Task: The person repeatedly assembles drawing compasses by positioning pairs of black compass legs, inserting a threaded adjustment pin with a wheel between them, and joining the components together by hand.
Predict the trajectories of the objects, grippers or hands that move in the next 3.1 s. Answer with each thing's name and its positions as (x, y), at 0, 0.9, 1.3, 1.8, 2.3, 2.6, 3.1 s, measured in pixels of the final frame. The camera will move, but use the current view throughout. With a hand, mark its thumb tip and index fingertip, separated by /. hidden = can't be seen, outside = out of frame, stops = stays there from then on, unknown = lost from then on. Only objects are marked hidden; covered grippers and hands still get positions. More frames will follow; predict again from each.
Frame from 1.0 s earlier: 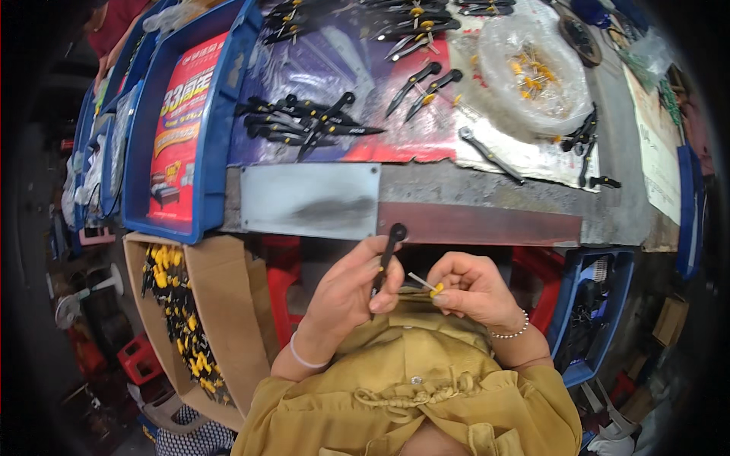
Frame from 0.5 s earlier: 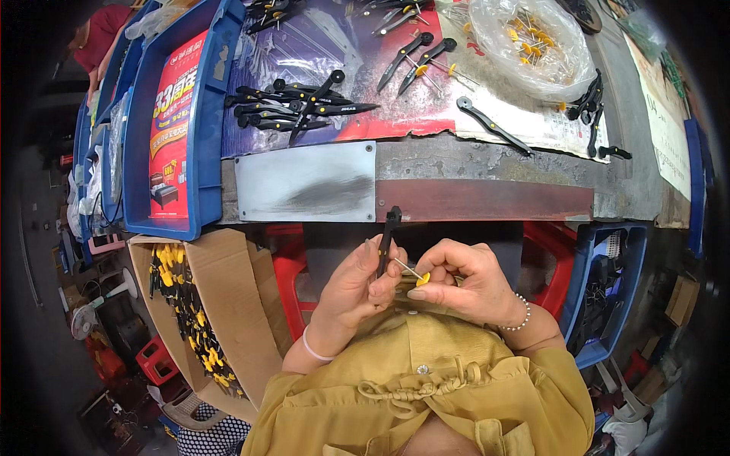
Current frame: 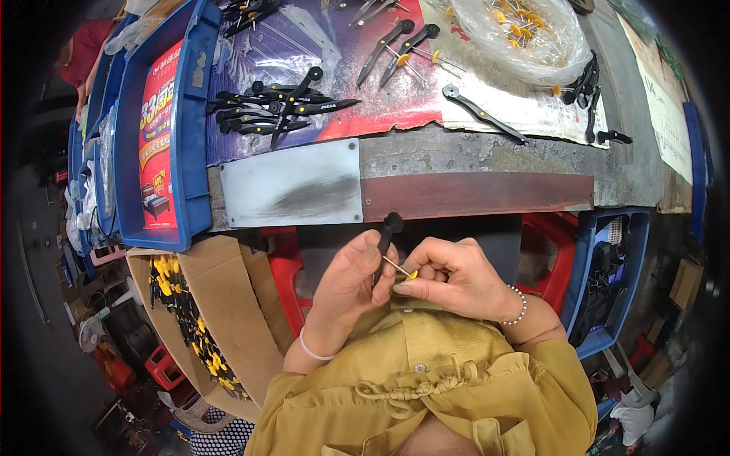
black compass leg: (384, 246) (374, 251) (382, 258) (333, 239) (318, 250) (322, 252) (345, 256)
threaded pin with yellow wheel: (408, 275) (406, 279) (406, 279) (416, 311) (340, 421) (356, 372) (383, 284)
left hand: (368, 245)/(382, 257) (359, 249)/(378, 252) (371, 256)/(383, 261) (322, 245)/(336, 248) (310, 253)/(327, 255) (312, 257)/(328, 257) (331, 264)/(350, 261)
right hand: (408, 286)/(416, 274) (403, 291)/(413, 280) (406, 290)/(413, 281) (414, 328)/(411, 308) (366, 431)/(354, 407) (364, 437)/(354, 412) (385, 299)/(390, 283)

